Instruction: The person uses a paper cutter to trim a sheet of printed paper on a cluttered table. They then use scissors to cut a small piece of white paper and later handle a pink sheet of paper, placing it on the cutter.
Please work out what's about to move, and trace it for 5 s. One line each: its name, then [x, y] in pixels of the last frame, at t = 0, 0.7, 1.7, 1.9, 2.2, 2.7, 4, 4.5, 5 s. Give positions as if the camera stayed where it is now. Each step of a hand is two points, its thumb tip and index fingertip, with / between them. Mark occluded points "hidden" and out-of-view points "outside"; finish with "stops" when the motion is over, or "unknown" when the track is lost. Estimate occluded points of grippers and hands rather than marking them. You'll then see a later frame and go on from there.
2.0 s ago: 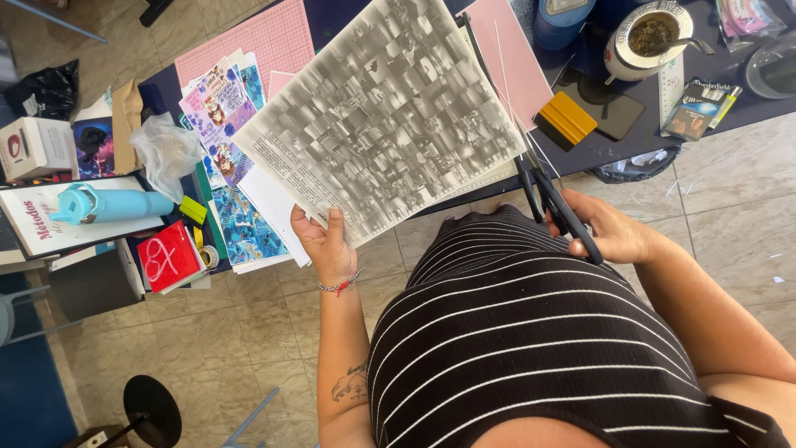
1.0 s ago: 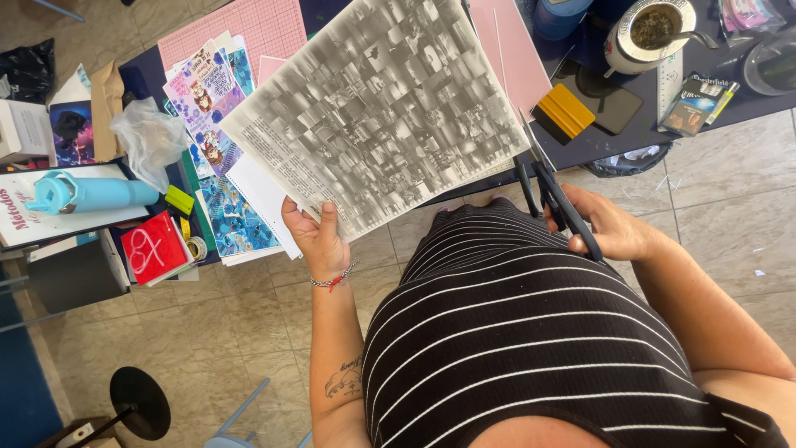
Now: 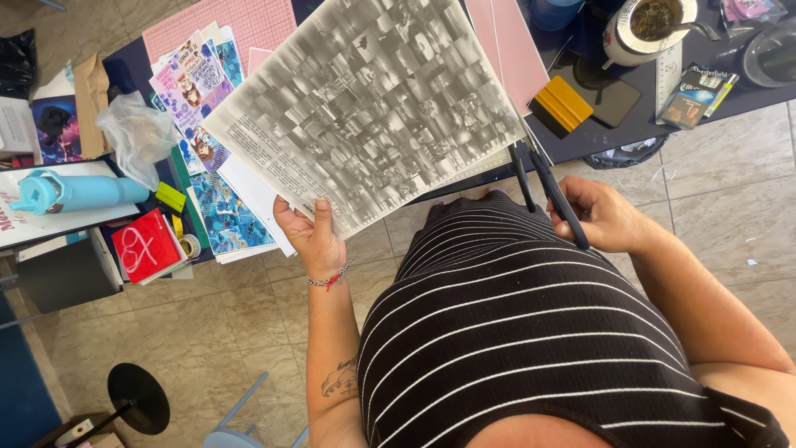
pink cartoon cover sheet with grey collage reverse: [364, 106] [360, 105] [394, 91] [423, 178] [388, 155] [384, 154] [322, 152] [262, 159] [256, 181]
black-handled scissors: [549, 182] [546, 167] [532, 114] stops
stack of white lined notebook pages: [251, 195] [251, 195] [251, 195] [251, 195] [251, 195] [251, 195] [251, 195] [251, 195] [266, 186]
left hand: [317, 197]/[282, 189] [316, 196]/[282, 189] [336, 203]/[318, 195] [303, 210]/[306, 196] [287, 194]/[281, 161] [301, 197]/[289, 173] [287, 200]/[277, 189] [251, 228]/[247, 227] [277, 249]/[275, 248]
right hand: [549, 234]/[551, 215] [544, 210]/[552, 197] [499, 93]/[500, 71] [485, 66]/[487, 68] [463, 48]/[459, 48] [467, 31]/[471, 21] [392, 144]/[394, 125] [311, 123]/[312, 119] [276, 153]/[272, 128]

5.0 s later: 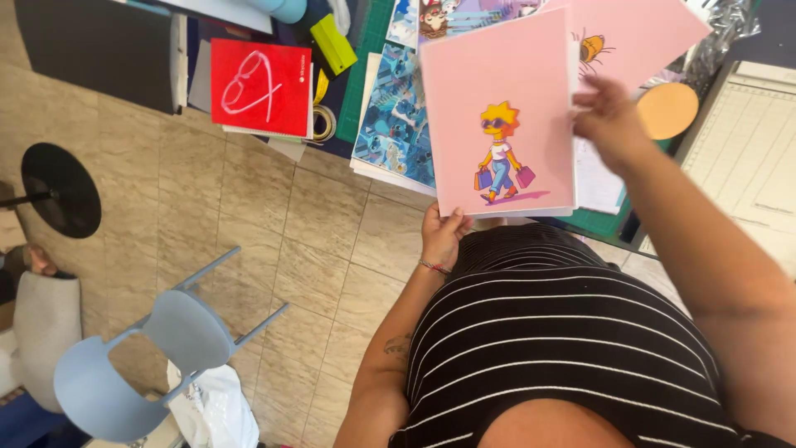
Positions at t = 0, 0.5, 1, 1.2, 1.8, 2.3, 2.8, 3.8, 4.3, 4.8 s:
stack of white lined notebook pages: [496, 119] [518, 131] [513, 136] [499, 125] [404, 115] [449, 131] [463, 140] [484, 142] stops
black notebook cover with colour photo collage: hidden hidden hidden hidden [413, 116] [457, 135] [460, 142] [504, 154] [697, 181] [561, 147]
left hand: [460, 208]/[449, 200] [458, 205]/[445, 201] [458, 213]/[446, 204] [508, 253]/[467, 187] [382, 209]/[372, 195] [427, 186]/[427, 183] [437, 199]/[427, 207] [490, 228]/[489, 227] [581, 213]/[579, 202] [543, 212]/[544, 216]
right hand: [574, 114]/[590, 77] [553, 152]/[584, 138] [547, 166]/[557, 146] [527, 159]/[538, 137] [517, 108]/[550, 43] [516, 100]/[518, 66] [581, 122]/[614, 104] [535, 219]/[536, 182] outside [767, 197]/outside

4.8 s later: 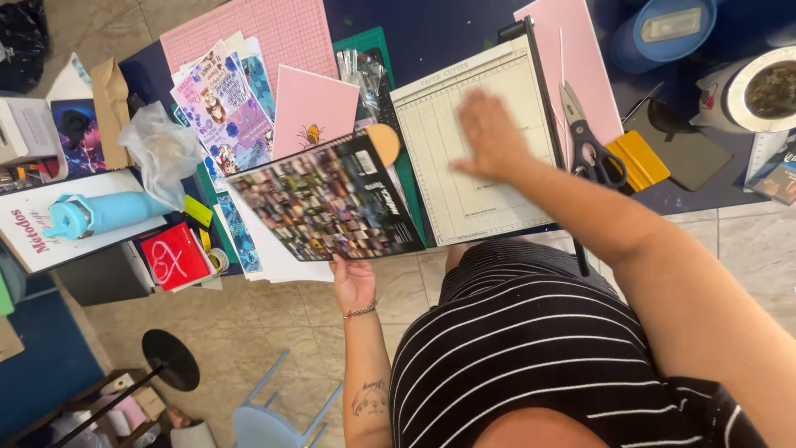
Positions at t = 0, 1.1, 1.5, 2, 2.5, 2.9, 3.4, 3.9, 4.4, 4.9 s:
black notebook cover with colour photo collage: [326, 202] [447, 163] [448, 162] [454, 162] [460, 159] [447, 166] stops
long pink paper strip: [576, 72] [576, 72] [576, 72] [576, 72] [585, 62] [626, 87] [563, 167] [468, 252] [456, 287] [454, 316]
left hand: [337, 253]/[336, 256] [437, 220]/[434, 225] [436, 220]/[434, 226] [441, 226]/[441, 230] [457, 229]/[461, 230] [512, 203]/[510, 166] [443, 223]/[445, 211] [426, 270]/[404, 218] [420, 297]/[444, 303] [436, 340]/[451, 352]
right hand: [445, 170]/[455, 110] [570, 230]/[575, 201] [573, 230]/[579, 200] [607, 141]/[612, 122] [628, 90]/[629, 89] [625, 133]/[649, 124] [696, 153]/[745, 113] [522, 240]/[530, 216] [456, 312]/[471, 323] [461, 335]/[473, 359]

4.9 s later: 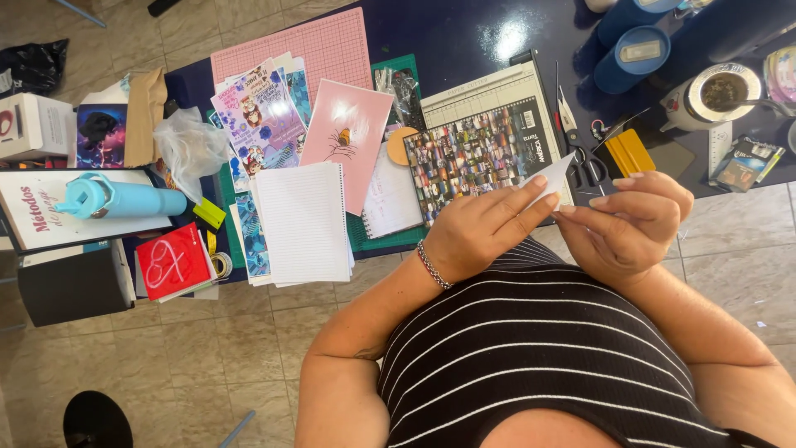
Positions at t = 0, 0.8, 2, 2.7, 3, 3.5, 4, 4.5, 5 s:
long pink paper strip: [547, 182] [557, 182] [560, 180] [562, 178] [562, 176] stops

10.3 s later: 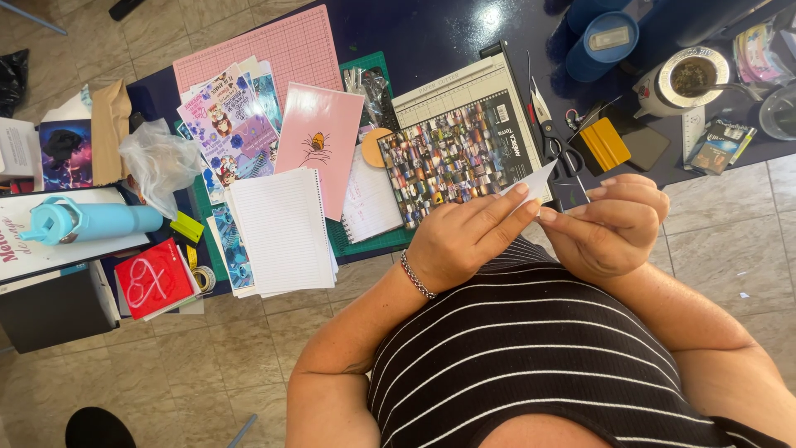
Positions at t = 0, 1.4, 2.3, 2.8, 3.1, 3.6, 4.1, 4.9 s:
long pink paper strip: [535, 184] [537, 184] [539, 185] [540, 185] [540, 184] [537, 197] [510, 205] [528, 221]
left hand: [513, 219]/[535, 204] [515, 219]/[537, 205] [517, 219]/[539, 204] [518, 220]/[538, 205] [518, 219]/[540, 204] [500, 209]/[518, 193] [493, 188]/[491, 178] [499, 262]/[472, 201]
right hand: [530, 201]/[545, 216] [532, 199]/[547, 216] [535, 202]/[547, 218] [533, 202]/[546, 218] [533, 200]/[549, 217] [527, 205]/[570, 167] [531, 192]/[538, 170] [545, 195]/[583, 175]

